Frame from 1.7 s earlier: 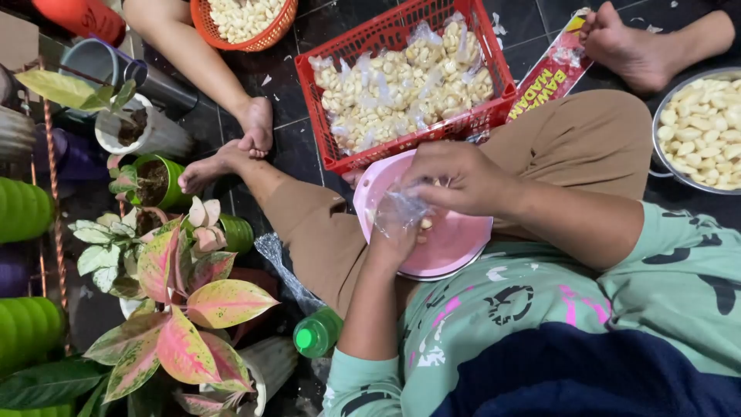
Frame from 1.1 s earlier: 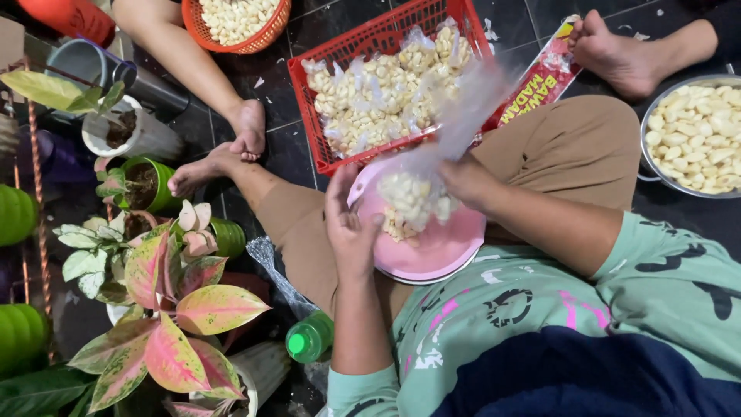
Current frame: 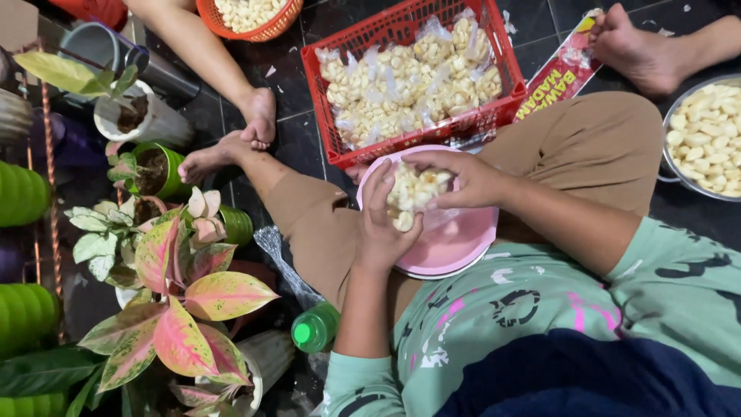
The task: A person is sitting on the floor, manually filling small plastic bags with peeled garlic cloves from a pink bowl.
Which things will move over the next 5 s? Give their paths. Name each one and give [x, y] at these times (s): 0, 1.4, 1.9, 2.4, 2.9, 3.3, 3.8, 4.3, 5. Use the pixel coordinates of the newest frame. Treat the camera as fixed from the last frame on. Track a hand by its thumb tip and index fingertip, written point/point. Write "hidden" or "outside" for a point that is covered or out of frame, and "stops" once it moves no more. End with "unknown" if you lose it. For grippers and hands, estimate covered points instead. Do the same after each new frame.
clear plastic garlic bags: [415, 191] [423, 202] [406, 204] [417, 189] [426, 197] [426, 213] [420, 209] [421, 202] [438, 198]
left hand: [420, 211]/[392, 178] [410, 194]/[407, 194] [394, 235]/[391, 217] [400, 224]/[403, 218] [408, 188]/[413, 178] [411, 188]/[411, 170] [442, 224]/[419, 201] [393, 188]/[387, 177] [422, 228]/[419, 201]
right hand: [427, 207]/[405, 156] [422, 185]/[404, 163] [415, 199]/[420, 194] [437, 181]/[431, 171] [457, 239]/[453, 230] [444, 206]/[445, 207] [429, 186]/[428, 187] [428, 190]/[426, 184] [456, 182]/[458, 175]

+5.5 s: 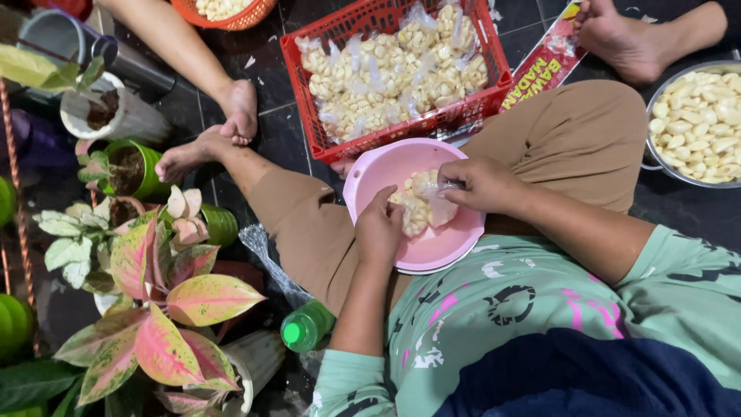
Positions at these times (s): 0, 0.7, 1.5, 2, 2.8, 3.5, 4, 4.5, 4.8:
clear plastic garlic bags: [426, 199] [423, 201] [404, 211] [404, 216] [411, 206] [464, 126] outside hidden hidden
left hand: [399, 210]/[393, 189] [399, 223]/[400, 191] [379, 204]/[385, 196] [372, 205]/[382, 207] [424, 237]/[376, 170] [407, 208]/[399, 172] [356, 201]/[362, 189] [362, 197]/[371, 175] [369, 204]/[370, 182]
right hand: [445, 196]/[446, 186] [440, 197]/[439, 191] [425, 218]/[422, 217] [418, 216]/[410, 214] [419, 185]/[419, 185] [452, 126]/[460, 147] outside unknown

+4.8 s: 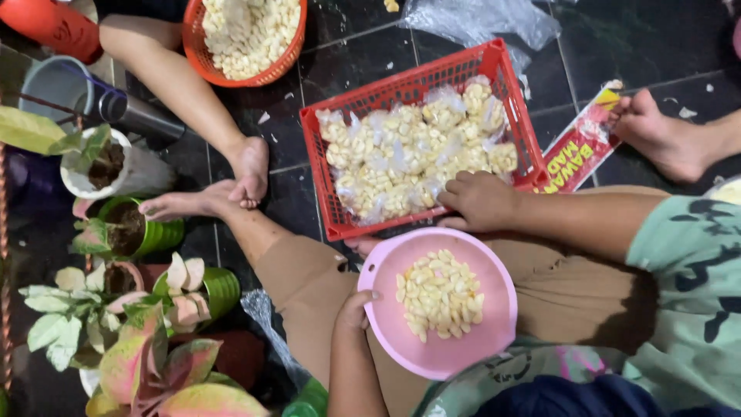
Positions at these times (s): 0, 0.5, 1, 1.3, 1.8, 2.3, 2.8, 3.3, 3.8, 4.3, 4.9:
pink plastic bowl: [439, 301] [426, 296] [432, 295] [430, 307] [412, 317] [390, 313] [367, 308] [371, 316] [371, 343] [365, 354] [361, 361]
red crate of bagged garlic: [421, 145] [427, 127] [455, 98] [463, 99] [518, 96] [516, 119] [515, 136] [516, 140] [520, 157] [517, 176] [512, 198]
left hand: [383, 295]/[384, 263] [378, 305]/[377, 274] [385, 302]/[382, 272] [382, 323]/[375, 284] [359, 360]/[354, 323] [353, 370]/[336, 333] [332, 343]/[318, 311] [330, 376]/[318, 340] [329, 394]/[304, 362] [317, 400]/[258, 393] outside/[405, 396]
right hand: [439, 223]/[450, 199] [467, 178]/[476, 166] [452, 179]/[443, 149] [441, 200]/[450, 189] [530, 176]/[543, 166] [507, 179]/[530, 148] [509, 183]/[528, 151] [507, 184]/[526, 159] [521, 219]/[542, 202] [519, 243]/[545, 222] [499, 147]/[500, 143]

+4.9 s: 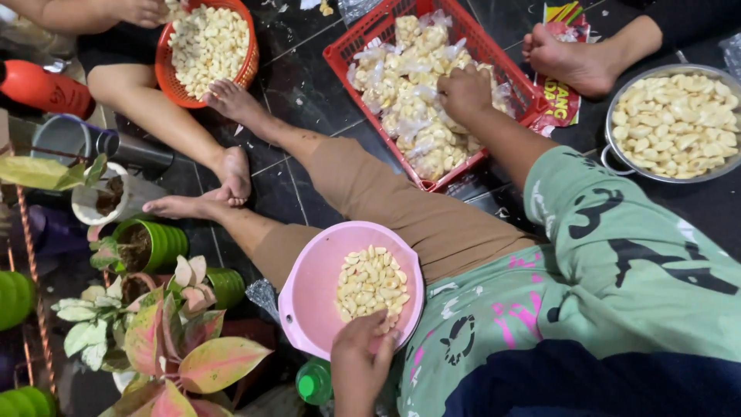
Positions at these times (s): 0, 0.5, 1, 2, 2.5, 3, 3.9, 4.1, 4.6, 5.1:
bunch of clear plastic garlic bags: [454, 107] [382, 320] [429, 321] [408, 285] [426, 295] [333, 369] [424, 292] [395, 304] [376, 328] [364, 285]
left hand: [395, 331]/[386, 312] [405, 314]/[378, 291] [430, 346]/[429, 347] [391, 304]/[368, 256] [434, 308]/[444, 299] [347, 369]/[363, 377] [416, 306]/[413, 301] [399, 311]/[391, 293] [389, 327]/[363, 289] [372, 273]/[358, 261]
right hand: [440, 94]/[441, 91] [393, 311]/[402, 304] [430, 170]/[426, 177] [426, 238]/[426, 246] [411, 241]/[411, 247] [477, 113]/[486, 105] [417, 288]/[402, 273] [417, 323]/[386, 286] [400, 260]/[400, 280] [382, 256]/[349, 211]

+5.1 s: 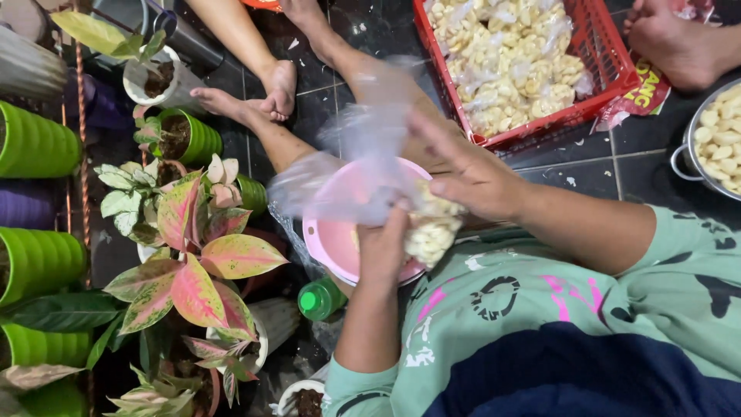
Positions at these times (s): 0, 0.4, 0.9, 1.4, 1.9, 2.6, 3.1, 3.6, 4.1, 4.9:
bunch of clear plastic garlic bags: [399, 208] [407, 195] [406, 181] [382, 191] [383, 180] [379, 217] [381, 223] [373, 238] [363, 243] [368, 230]
left hand: [408, 201]/[394, 191] [392, 205]/[391, 196] [379, 256]/[363, 219] [385, 235]/[380, 207] [365, 257]/[347, 221] [370, 236]/[344, 211] [368, 237]/[379, 237] [370, 257]/[379, 253] [368, 258]/[354, 242] [335, 243]/[330, 246]
right hand: [431, 178]/[409, 127] [461, 186]/[400, 190] [426, 191]/[421, 150] [377, 219]/[372, 180] [382, 211]/[381, 169] [380, 208]/[369, 175] [382, 198]/[391, 194] [382, 245]/[389, 235] [363, 247]/[370, 244] [434, 227]/[432, 214]

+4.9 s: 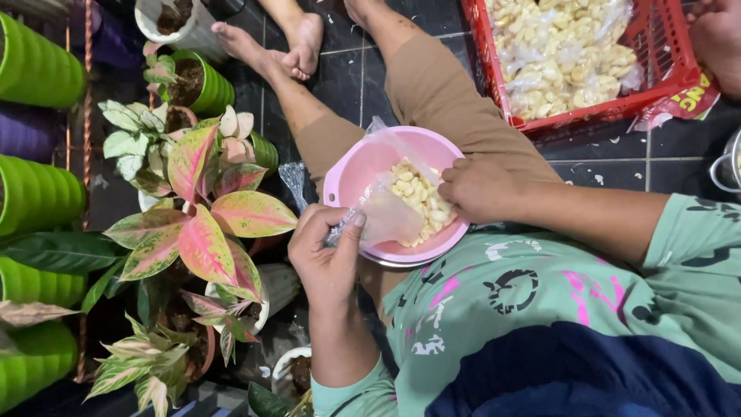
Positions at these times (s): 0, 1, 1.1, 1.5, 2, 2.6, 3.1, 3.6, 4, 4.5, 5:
bunch of clear plastic garlic bags: [390, 206] [403, 207] [407, 212] [406, 199] [412, 216] [419, 218] [411, 207] [403, 199] [397, 207] [396, 202] [388, 173]
left hand: [364, 214]/[359, 216] [390, 252]/[389, 251] [393, 247]/[393, 248] [395, 236]/[394, 233] [404, 213]/[399, 213] [412, 209]/[410, 209] [411, 222]/[394, 208] [356, 225]/[332, 214] [345, 226]/[343, 229] [349, 189]/[346, 191] [328, 181]/[324, 186]
right hand: [453, 212]/[452, 198] [417, 174]/[422, 177] [415, 176]/[419, 178] [421, 159]/[426, 163] [419, 207]/[407, 187] [411, 199]/[419, 197] [413, 192]/[422, 183] [410, 190]/[414, 182] [399, 188]/[407, 181] [399, 185]/[397, 181] [395, 152]/[396, 142]

